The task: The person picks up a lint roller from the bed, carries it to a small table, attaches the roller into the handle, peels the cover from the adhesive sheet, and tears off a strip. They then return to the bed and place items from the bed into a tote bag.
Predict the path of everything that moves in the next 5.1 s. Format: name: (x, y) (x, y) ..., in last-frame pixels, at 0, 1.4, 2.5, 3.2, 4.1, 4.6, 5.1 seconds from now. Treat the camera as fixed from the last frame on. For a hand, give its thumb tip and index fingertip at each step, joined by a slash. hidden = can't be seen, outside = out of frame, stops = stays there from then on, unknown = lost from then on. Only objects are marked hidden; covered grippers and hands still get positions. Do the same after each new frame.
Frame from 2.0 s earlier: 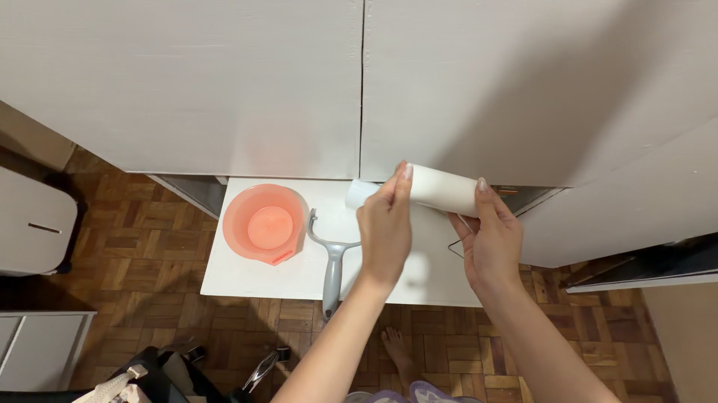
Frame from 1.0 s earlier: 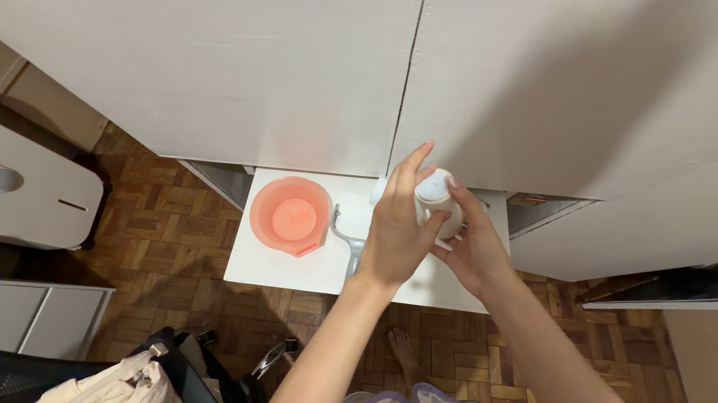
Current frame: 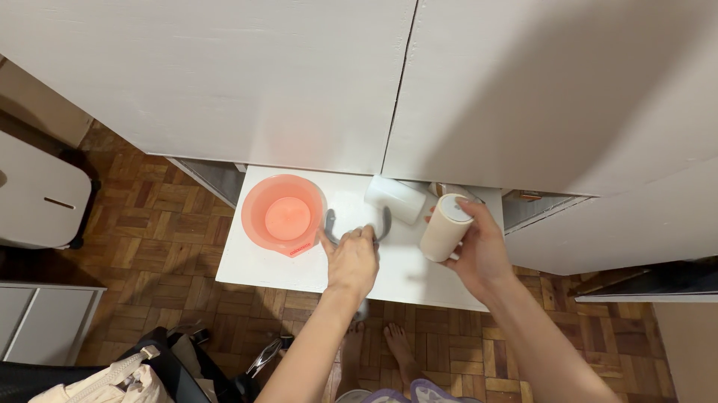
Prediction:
white lint roll: (445, 228) (445, 184) (413, 184) (422, 196) (377, 156) (394, 156) (401, 146)
gray lint roller handle: (358, 252) (381, 259) (393, 268) (373, 269) (373, 245) (376, 245) (391, 235)
left hand: (369, 246)/(371, 243) (409, 155)/(424, 184) (420, 180)/(400, 180) (432, 195)/(411, 153) (318, 133)/(335, 157) (337, 122)/(350, 144) (366, 119)/(355, 129)
right hand: (465, 202)/(442, 203) (470, 163)/(436, 163) (432, 140)/(417, 181) (426, 180)/(414, 188) (440, 189)/(436, 125) (450, 179)/(439, 129) (462, 169)/(450, 125)

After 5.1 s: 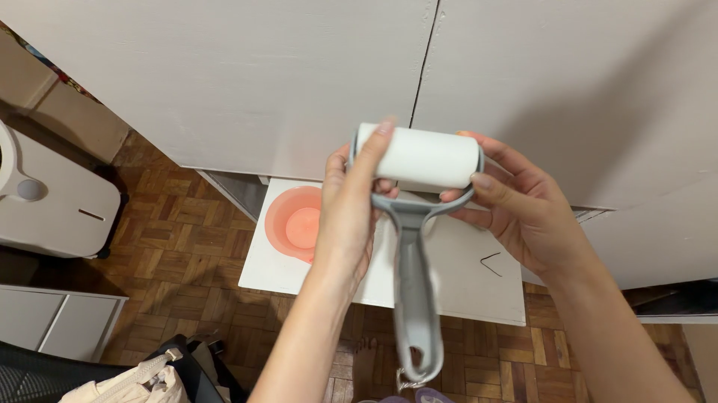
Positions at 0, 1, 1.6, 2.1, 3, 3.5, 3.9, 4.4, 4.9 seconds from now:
white lint roll: (417, 157) (455, 151) (467, 131) (470, 128) (466, 126) (469, 124) (469, 124) (466, 125) (472, 126)
gray lint roller handle: (409, 237) (399, 216) (405, 217) (406, 213) (406, 211) (407, 209) (406, 209) (406, 209) (402, 205)
left hand: (386, 130)/(375, 141) (409, 159)/(417, 153) (393, 139)/(431, 152) (396, 136)/(438, 149) (396, 135)/(432, 143) (397, 136)/(433, 147) (396, 135)/(434, 149) (395, 139)/(432, 156) (412, 129)/(442, 143)
right hand: (476, 178)/(463, 137) (462, 139)/(455, 96) (428, 144)/(496, 79) (430, 138)/(487, 63) (430, 134)/(489, 66) (428, 140)/(485, 56) (428, 140)/(488, 60) (430, 141)/(486, 69) (428, 148)/(464, 51)

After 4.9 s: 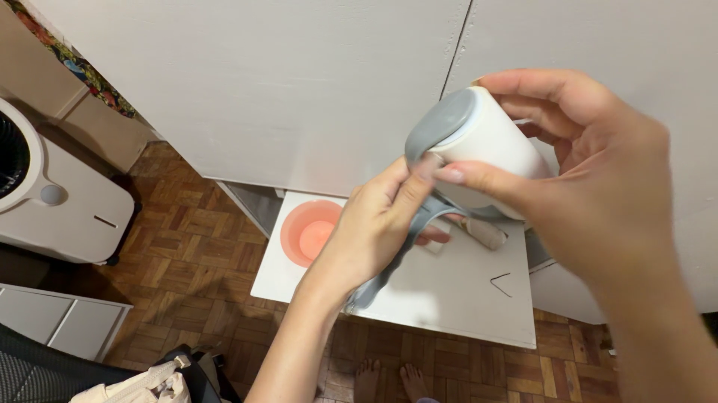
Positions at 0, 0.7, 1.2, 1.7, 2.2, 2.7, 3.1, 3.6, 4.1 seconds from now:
white lint roll: (488, 151) (498, 183) (496, 191) (484, 188) (482, 186) (484, 186) (482, 186) (483, 190) (476, 195)
gray lint roller handle: (420, 221) (422, 236) (421, 240) (410, 237) (408, 234) (410, 232) (405, 232) (408, 236) (401, 241)
left hand: (434, 151)/(458, 165) (446, 162)/(458, 209) (448, 168)/(449, 234) (442, 166)/(443, 233) (439, 160)/(437, 233) (446, 163)/(433, 231) (441, 161)/(428, 236) (444, 166)/(426, 240) (433, 172)/(427, 249)
right hand: (447, 169)/(482, 85) (519, 133)/(488, 108) (519, 138)/(498, 111) (514, 135)/(487, 110) (509, 133)/(491, 107) (509, 137)/(494, 108) (510, 145)/(492, 106) (504, 148)/(493, 113) (496, 145)/(478, 116)

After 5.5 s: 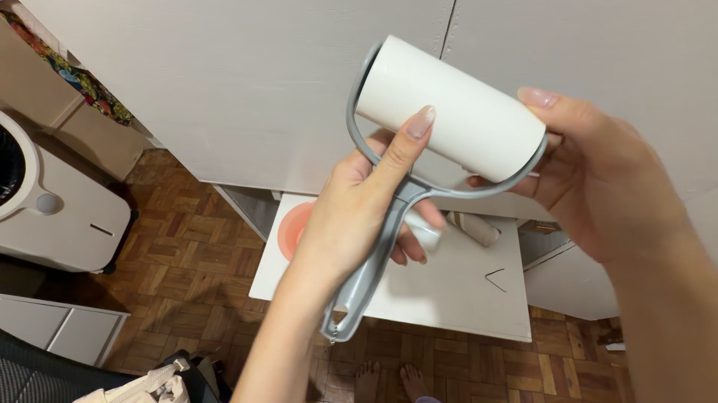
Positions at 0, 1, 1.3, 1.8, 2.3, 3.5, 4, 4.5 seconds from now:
white lint roll: (451, 110) (442, 101) (450, 85) (440, 79) (421, 59) (359, 109) (313, 114) (382, 90)
gray lint roller handle: (396, 213) (370, 170) (371, 155) (361, 149) (332, 137) (289, 164) (250, 173) (313, 145)
left hand: (425, 115)/(436, 151) (478, 194)/(378, 17) (481, 202)/(384, 5) (472, 206)/outside (448, 201)/outside (390, 210)/(294, 14) (354, 210)/(233, 24) (420, 189)/outside
right hand: (536, 101)/(481, 113) (528, 124)/(477, 114) (525, 148)/(495, 103) (519, 141)/(489, 108) (506, 124)/(474, 75) (400, 170)/(385, 111) (384, 151)/(357, 110) (446, 139)/(416, 91)

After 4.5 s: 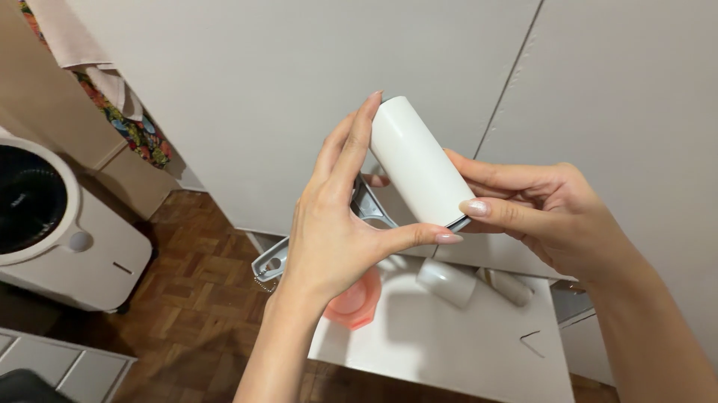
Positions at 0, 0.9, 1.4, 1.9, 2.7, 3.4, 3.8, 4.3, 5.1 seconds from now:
white lint roll: (421, 162) (477, 135) (463, 134) (453, 138) (427, 128) (408, 137) (406, 138) (408, 144) (346, 145)
gray lint roller handle: (360, 205) (429, 191) (418, 192) (410, 194) (391, 189) (375, 191) (369, 189) (370, 194) (320, 213)
left hand: (455, 246)/(374, 95) (523, 203)/(426, 92) (516, 197)/(405, 94) (508, 194)/(398, 102) (479, 181)/(366, 96) (458, 187)/(357, 98) (453, 185)/(355, 95) (458, 196)/(361, 101) (400, 177)/(277, 117)
right hand: (476, 203)/(447, 161) (533, 163)/(498, 132) (527, 142)/(491, 127) (515, 160)/(482, 129) (484, 145)/(452, 118) (463, 151)/(427, 133) (459, 151)/(417, 134) (460, 162)/(427, 144) (397, 144)/(394, 139)

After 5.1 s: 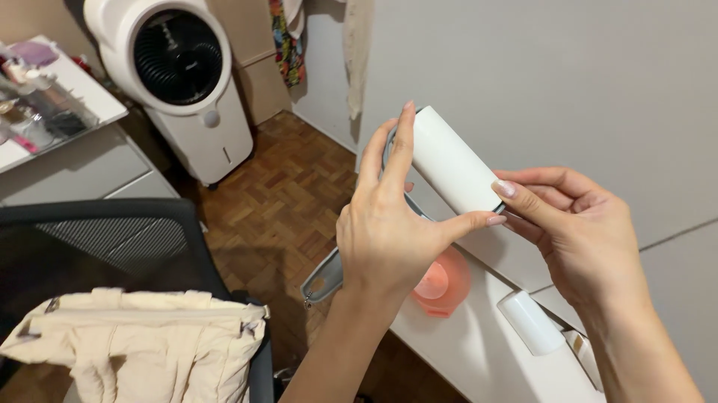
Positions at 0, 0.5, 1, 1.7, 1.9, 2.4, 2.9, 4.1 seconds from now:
white lint roll: (455, 162) (462, 169) (488, 178) (506, 183) (520, 194) (514, 177) (527, 185) (563, 200)
gray lint roller handle: (395, 215) (402, 222) (419, 228) (431, 223) (442, 226) (440, 215) (446, 214) (487, 221)
left hand: (499, 226)/(405, 105) (516, 225)/(403, 120) (535, 238)/(434, 128) (546, 249)/(458, 122) (557, 260)/(475, 129) (552, 235)/(465, 118) (559, 245)/(486, 115) (579, 267)/(523, 117)
right hand: (510, 186)/(507, 177) (533, 181)/(530, 183) (559, 194)/(557, 199) (575, 205)/(571, 213) (589, 221)/(582, 228) (573, 202)/(563, 206) (603, 204)/(592, 213) (699, 226)/(594, 214)

